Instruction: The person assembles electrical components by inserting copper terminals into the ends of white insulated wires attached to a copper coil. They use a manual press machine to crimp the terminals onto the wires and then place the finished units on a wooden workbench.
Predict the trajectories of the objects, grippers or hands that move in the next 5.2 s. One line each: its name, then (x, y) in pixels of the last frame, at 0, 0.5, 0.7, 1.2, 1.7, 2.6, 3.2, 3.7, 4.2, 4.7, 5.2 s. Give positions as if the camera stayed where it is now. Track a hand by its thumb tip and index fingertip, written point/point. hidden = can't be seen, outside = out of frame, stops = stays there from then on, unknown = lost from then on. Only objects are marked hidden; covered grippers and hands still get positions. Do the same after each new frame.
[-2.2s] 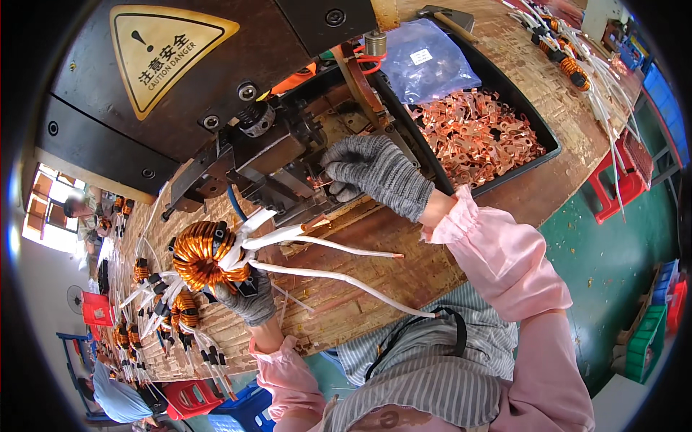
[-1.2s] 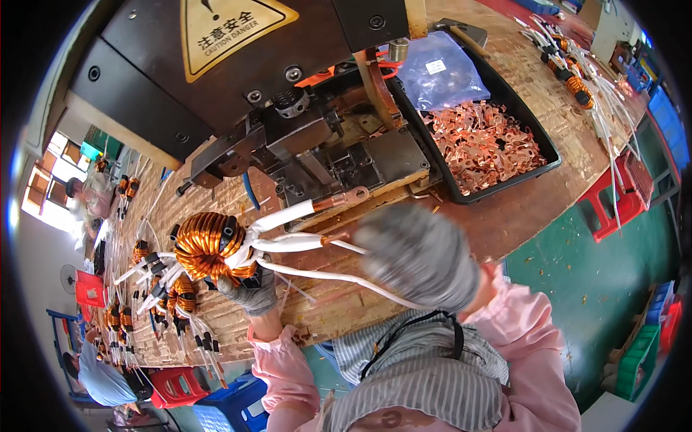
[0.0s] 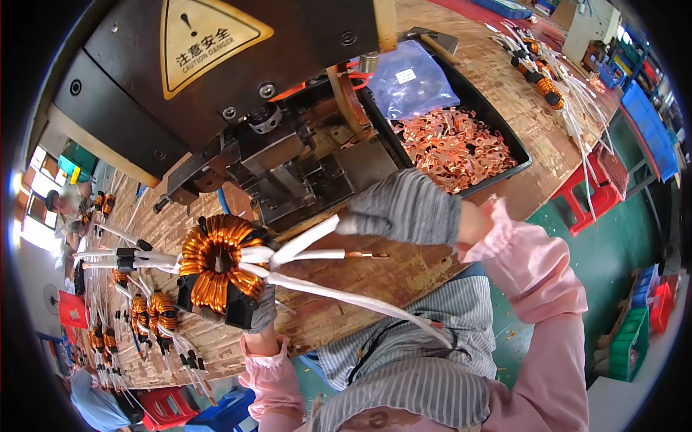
copper coil with white wires: (222, 262) (210, 264) (209, 262) hidden hidden (211, 260) (205, 264) (197, 257) stops
copper ring terminal: (370, 255) (341, 246) (341, 246) hidden hidden (348, 250) (340, 248) (326, 239) (317, 230) stops
copper ring terminal: hidden hidden hidden hidden (334, 216) (332, 231) (327, 224) (315, 206) (310, 193) (309, 184) (311, 184)
left hand: (218, 301)/(236, 251) (196, 309)/(211, 254) (194, 307)/(209, 252) unknown
right hand: (354, 224)/(365, 211) (434, 173)/(438, 160) (432, 170)/(426, 160) (385, 254)/(380, 244) (353, 213)/(341, 199) (339, 245)/(328, 219) (342, 221)/(334, 216) (340, 195)/(328, 186) (330, 179)/(320, 175) (320, 175)/(315, 171) (331, 159)/(329, 156)

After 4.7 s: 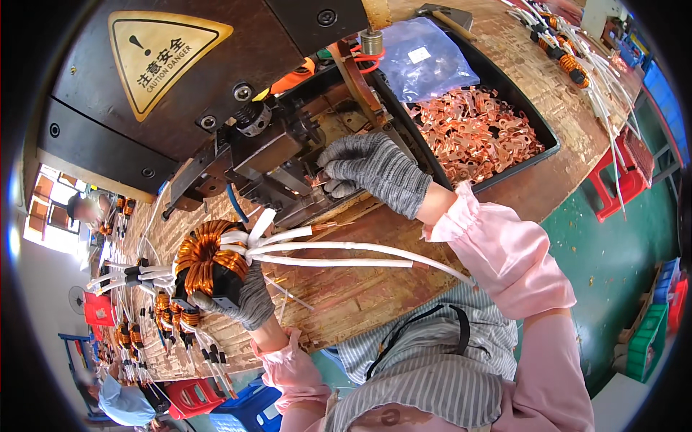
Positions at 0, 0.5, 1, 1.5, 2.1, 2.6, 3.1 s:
copper coil with white wires: (211, 257) (211, 258) (212, 257) (211, 271) (223, 311) (203, 260) (200, 243)
copper ring terminal: (328, 225) (330, 225) (330, 226) (346, 242) (339, 241) (333, 241) (322, 227)
copper ring terminal: (318, 179) (323, 176) (324, 175) (338, 208) (334, 201) (331, 195) (322, 175)
left hand: (195, 300)/(205, 242) (196, 301)/(205, 240) (195, 300)/(208, 240) (198, 325)/(206, 258) (213, 355)/(217, 290) (183, 299)/(198, 243) (176, 277)/(196, 228)
right hand: (329, 168)/(323, 164) (340, 151)/(338, 147) (455, 106)/(450, 104) (442, 124)/(435, 120) (363, 291)/(361, 279) (411, 166)/(414, 158) (424, 149)/(426, 145)

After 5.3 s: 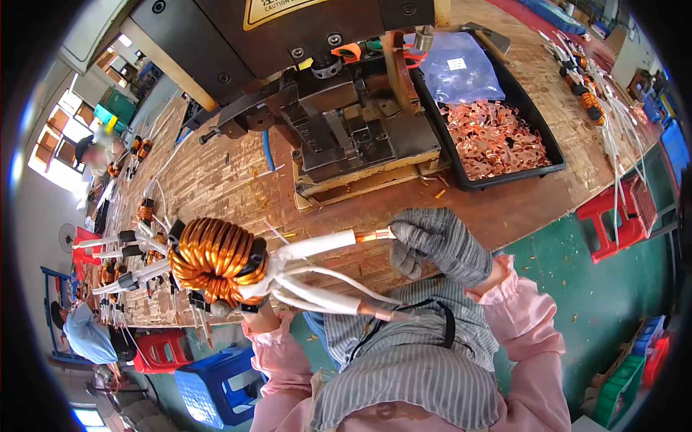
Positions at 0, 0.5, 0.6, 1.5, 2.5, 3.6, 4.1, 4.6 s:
copper coil with white wires: (216, 260) (211, 268) (247, 250) (614, 140) hidden hidden hidden hidden
copper coil with white wires: (178, 258) (178, 258) (178, 258) (178, 258) (178, 258) (222, 270) (239, 262) (213, 264)
copper ring terminal: (375, 234) (386, 245) hidden hidden hidden hidden hidden hidden
copper ring terminal: (386, 315) (399, 302) hidden hidden hidden hidden hidden hidden
left hand: (215, 248)/(221, 213) (237, 288)/(236, 251) (256, 273)/(256, 230) (423, 290)/(431, 262) (420, 284)/(423, 259) (269, 338)/(255, 317) (250, 286)/(223, 252) (233, 280)/(202, 252)
right hand: (402, 233)/(393, 245) (402, 277)/(382, 214) (366, 311)/(359, 223) (596, 185)/(598, 176) unknown

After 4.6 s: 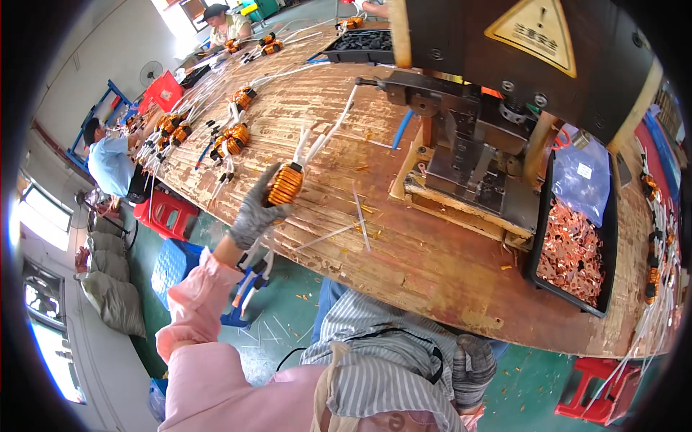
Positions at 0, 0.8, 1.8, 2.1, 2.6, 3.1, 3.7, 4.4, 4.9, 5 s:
copper coil with white wires: (284, 185) (227, 307) (357, 212) (348, 201) (346, 202) (354, 205) (351, 204) (349, 204) (352, 205) (354, 206)
left hand: (293, 211)/(281, 168) (237, 330)/(234, 324) (341, 212)/(364, 181) (397, 270)/(421, 239) (419, 266)/(421, 246) (418, 265)/(431, 244) (411, 278)/(430, 251) (425, 267)/(429, 243) (429, 273)/(433, 249) (429, 273)/(433, 253)
right hand: (457, 350)/(461, 344) (265, 285)/(256, 269) (419, 282)/(441, 264) (426, 293)/(455, 276) (436, 347)/(436, 351) (535, 334)/(543, 313) (438, 277)/(432, 285) (425, 296)/(450, 282) (436, 286)/(430, 309) (439, 292)/(437, 312)

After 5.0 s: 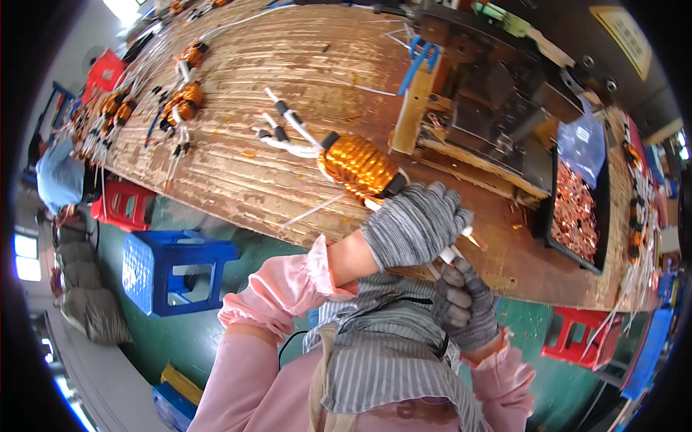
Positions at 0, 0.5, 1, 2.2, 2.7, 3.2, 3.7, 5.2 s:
copper coil with white wires: (360, 167) (361, 167) (371, 190) (346, 223) (367, 165) (319, 105) (333, 94) (337, 93)
left hand: (449, 239)/(452, 216) (453, 268)/(467, 250) (253, 122)/(276, 120) (319, 259)/(353, 199) (314, 195)/(357, 141) (313, 143)/(345, 102) (322, 139)/(354, 97) (321, 136)/(352, 96)
right hand: (463, 259)/(465, 283) (442, 214)/(449, 159) (367, 222)/(366, 156) (431, 315)/(455, 224) (514, 264)/(503, 239) (544, 210)/(549, 201) (551, 207)/(556, 203) (506, 207)/(506, 184)

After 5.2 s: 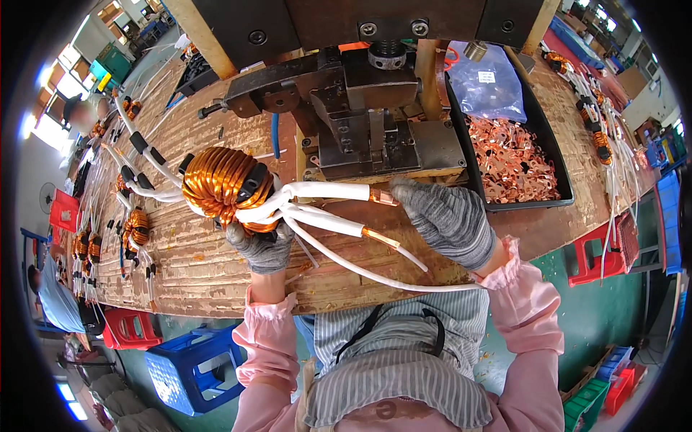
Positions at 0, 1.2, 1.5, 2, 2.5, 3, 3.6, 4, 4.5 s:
copper coil with white wires: (226, 187) (220, 194) (224, 185) (229, 179) (233, 176) (222, 182) (221, 201) (218, 259) (210, 204)
copper ring terminal: (388, 198) (382, 179) (375, 162) (381, 151) (380, 143) (366, 149) (390, 185) hidden hidden
left hand: (227, 232)/(243, 179) (224, 237)/(238, 183) (224, 228)/(241, 179) (224, 223)/(239, 182) (228, 219)/(240, 180) (231, 218)/(241, 180) (213, 244)/(231, 191) (241, 274)/(243, 224) (242, 214)/(246, 191)
right hand: (413, 209)/(397, 191) (410, 174)/(397, 169) (407, 158)/(395, 151) (402, 145)/(390, 141) (396, 134)/(388, 130) (473, 121)/(465, 113) (367, 247)/(361, 210) (382, 270)/(377, 253) (483, 159)/(489, 159)

